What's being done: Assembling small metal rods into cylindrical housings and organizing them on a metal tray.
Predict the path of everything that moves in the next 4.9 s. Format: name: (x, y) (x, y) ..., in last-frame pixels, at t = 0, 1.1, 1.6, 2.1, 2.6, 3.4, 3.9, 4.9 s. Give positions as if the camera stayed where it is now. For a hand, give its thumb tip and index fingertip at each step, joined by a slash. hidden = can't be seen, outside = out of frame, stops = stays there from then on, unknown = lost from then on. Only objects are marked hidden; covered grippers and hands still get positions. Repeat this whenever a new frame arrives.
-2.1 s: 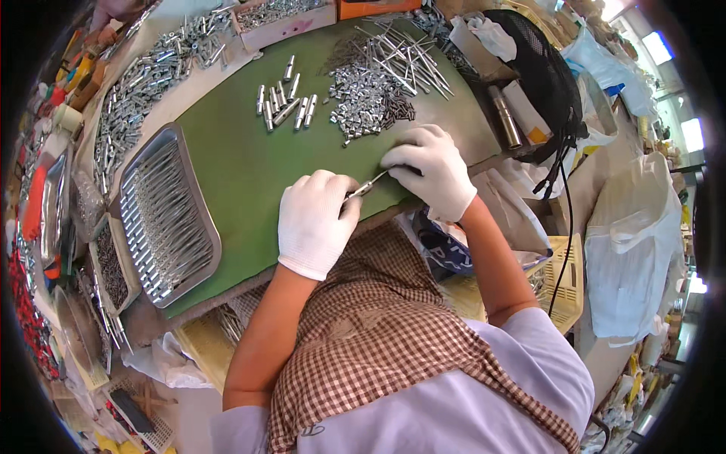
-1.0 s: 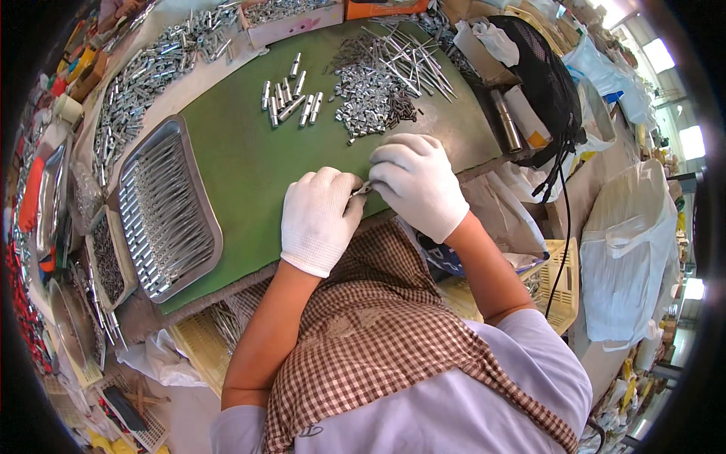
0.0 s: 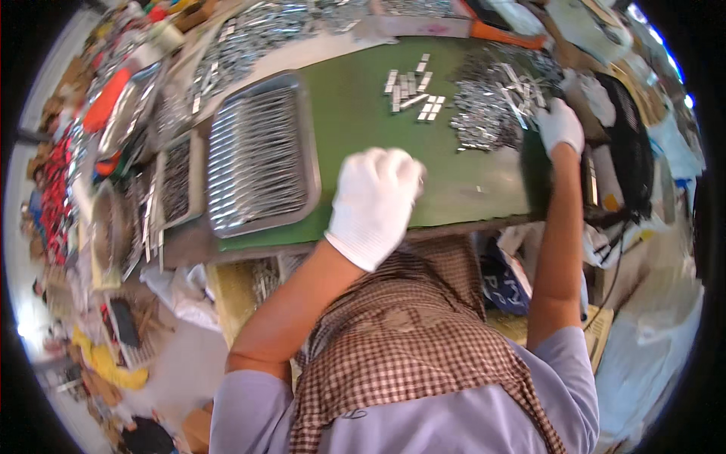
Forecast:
cylindrical metal housing: (390, 82) hidden (407, 96) (463, 182) (464, 190) stops
thin metal rod: hidden (475, 143) (479, 163) (481, 183) (485, 186) (493, 182) stops
left hand: (409, 185)/(409, 173) (377, 81)/(381, 73) (398, 111)/(396, 102) (446, 192)/(447, 179) (447, 200)/(449, 185) stops
right hand: (537, 106)/(548, 109) (497, 150)/(492, 136) (481, 175)/(481, 163) (492, 189)/(491, 180) (492, 189)/(491, 181) (522, 142)/(522, 138) (476, 191)/(470, 172) (562, 176)/(569, 148)

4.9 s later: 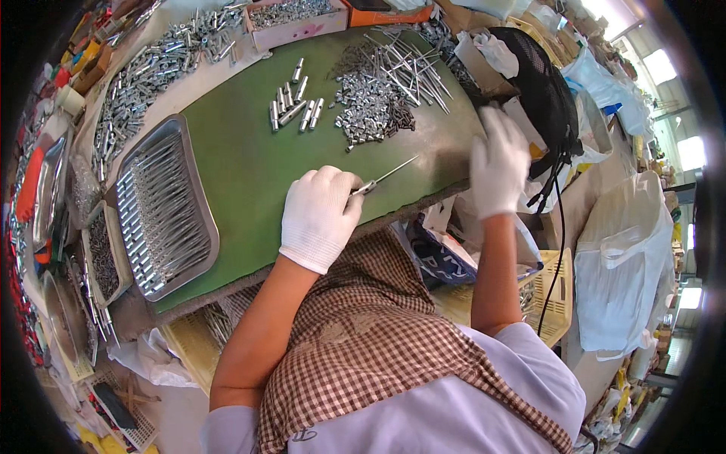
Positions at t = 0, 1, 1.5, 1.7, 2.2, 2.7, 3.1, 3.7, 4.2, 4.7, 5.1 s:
cylindrical steel hammering tool: hidden (394, 198) (448, 163) (466, 151) (505, 126) stops
cylindrical metal housing: (365, 188) (360, 188) (344, 191) (337, 193) (131, 157) hidden hidden hidden hidden hidden hidden
cylindrical metal housing: (273, 116) (273, 116) (273, 116) (273, 116) (273, 116) (273, 116) (265, 116) (361, 189) stops
thin metal rod: (395, 170) (402, 164) (396, 180) (373, 180) (161, 143) hidden hidden hidden hidden hidden hidden
thin metal rod: hidden hidden hidden hidden hidden (415, 124) (404, 144) (386, 177) (390, 184) (387, 182) (386, 178)
left hand: (352, 197)/(352, 190) (356, 196)/(353, 186) (372, 197)/(368, 192) (326, 195)/(319, 186) (132, 160)/(133, 155) (214, 122)/(217, 113) (280, 126)/(260, 115) (341, 197)/(346, 184) (353, 206)/(350, 196) (351, 203)/(347, 192) (349, 204)/(346, 189)
right hand: (474, 144)/(475, 113) (401, 227)/(407, 175) (466, 113)/(473, 100) (438, 96)/(449, 90) (447, 97)/(454, 95) (430, 136)/(427, 124) (402, 163)/(400, 150) (411, 180)/(408, 173) (402, 184)/(399, 178) (399, 183)/(396, 176) (407, 157)/(407, 148)

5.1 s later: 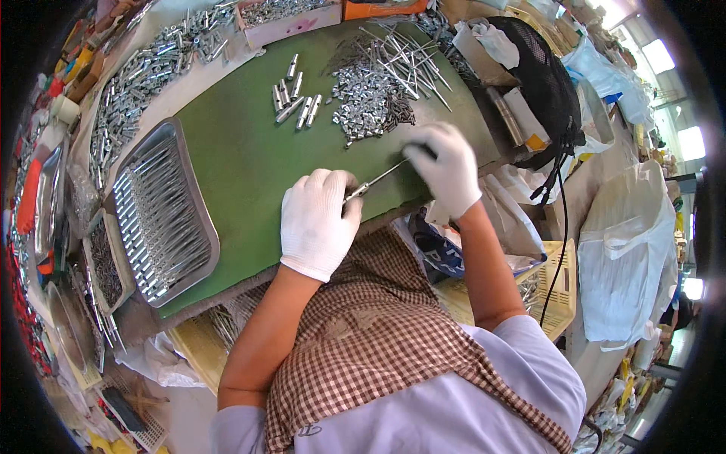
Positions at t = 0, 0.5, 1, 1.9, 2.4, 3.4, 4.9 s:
cylindrical metal housing: (358, 191) (359, 194) (360, 190) (359, 189) (344, 200) (367, 187) (121, 161)
thin metal rod: (387, 173) (392, 171) (391, 169) hidden hidden (388, 171) (157, 144)
left hand: (350, 201)/(346, 185) (352, 203)/(348, 183) (351, 201)/(348, 192) (353, 202)/(347, 192) (342, 204)/(334, 199) (365, 196)/(364, 185) (128, 158)/(134, 153)
right hand: (408, 150)/(408, 141) (411, 114)/(414, 109) (412, 117)/(412, 113) (381, 180)/(372, 174) (359, 198)/(356, 187) (416, 144)/(411, 130) (425, 149)/(417, 134)

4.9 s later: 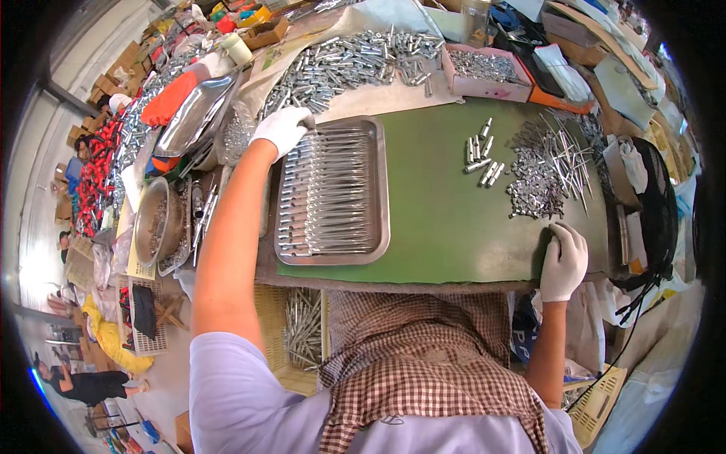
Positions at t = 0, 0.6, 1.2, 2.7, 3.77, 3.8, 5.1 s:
cylindrical metal housing: (470, 150) (489, 204) (504, 262) stops
left hand: (304, 127)/(309, 126) (454, 147)/(464, 147) (494, 264)/(494, 259) stops
right hand: (557, 241)/(556, 226) (551, 238)/(551, 226) (560, 175)/(560, 172) (533, 257)/(531, 251) (557, 217)/(558, 211) (552, 224)/(554, 218) (519, 267)/(514, 249)

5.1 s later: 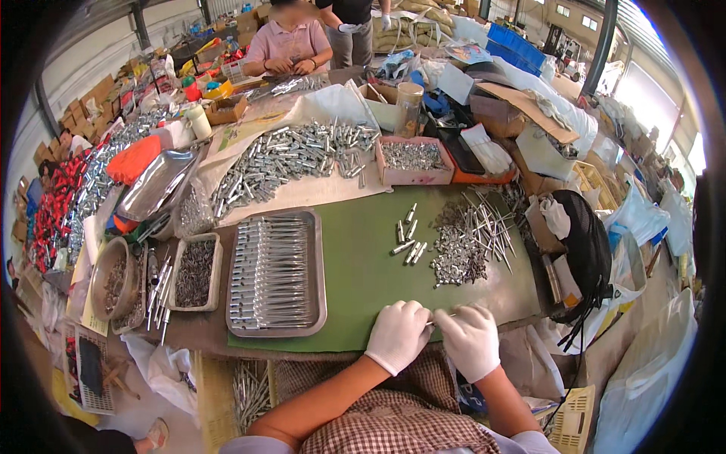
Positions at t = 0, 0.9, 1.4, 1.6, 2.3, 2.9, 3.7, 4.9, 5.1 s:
cylindrical steel hammering tool: (552, 279) (532, 267) (456, 328) (535, 278) (552, 279) stops
cylindrical metal housing: (430, 323) (429, 318) (427, 320) (428, 320) (433, 321) (359, 324) hidden hidden hidden
cylindrical metal housing: (403, 247) (403, 247) (403, 247) (403, 247) (403, 247) (403, 247) (403, 247) (431, 315) (432, 315)
thin metal rod: (447, 317) (455, 308) (461, 307) (454, 310) (457, 311) hidden hidden hidden hidden
thin metal rod: hidden hidden hidden hidden hidden hidden (483, 276) (452, 312) (451, 312)
left hand: (429, 328)/(424, 321) (423, 322)/(419, 319) (422, 325)/(420, 319) (421, 325)/(418, 320) (427, 328)/(429, 318) (358, 324)/(357, 317) (304, 299)/(315, 283) (422, 322)/(421, 313) (424, 322)/(424, 312)
right hand: (449, 327)/(441, 313) (527, 286)/(541, 261) (454, 347)/(468, 311) (524, 294)/(540, 277) (501, 241)/(502, 235) (493, 281)/(496, 273) (486, 283)/(489, 277) (463, 314)/(461, 309) (461, 314)/(459, 308)

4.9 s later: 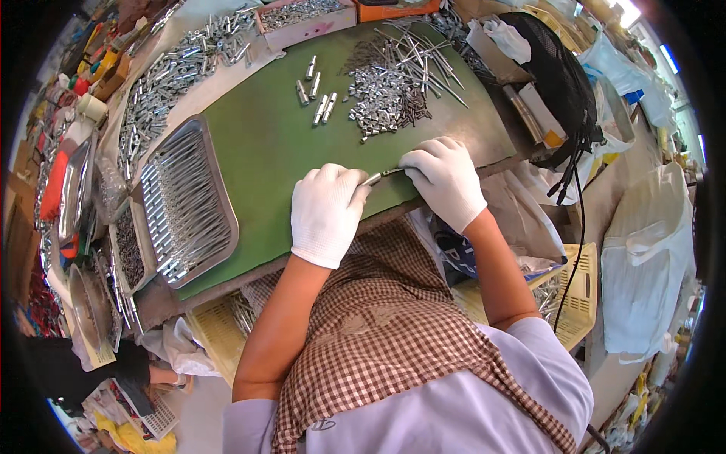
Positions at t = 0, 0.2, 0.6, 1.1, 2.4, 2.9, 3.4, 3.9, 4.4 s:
cylindrical steel hammering tool: (523, 113) (523, 113) (523, 113) (523, 113) (523, 113) (466, 139) (424, 168) (504, 108) (517, 115)
cylindrical metal housing: (371, 180) (371, 180) (374, 180) (374, 181) (374, 182) (376, 180) (375, 179) (374, 182) (291, 202)
right hand: (414, 170)/(408, 164) (412, 170)/(405, 163) (403, 169)/(401, 165) (425, 117)/(425, 111) (470, 130)/(470, 110) (460, 163)/(465, 119) (412, 200)/(428, 144) (499, 109)/(506, 94) (465, 100)/(471, 93)

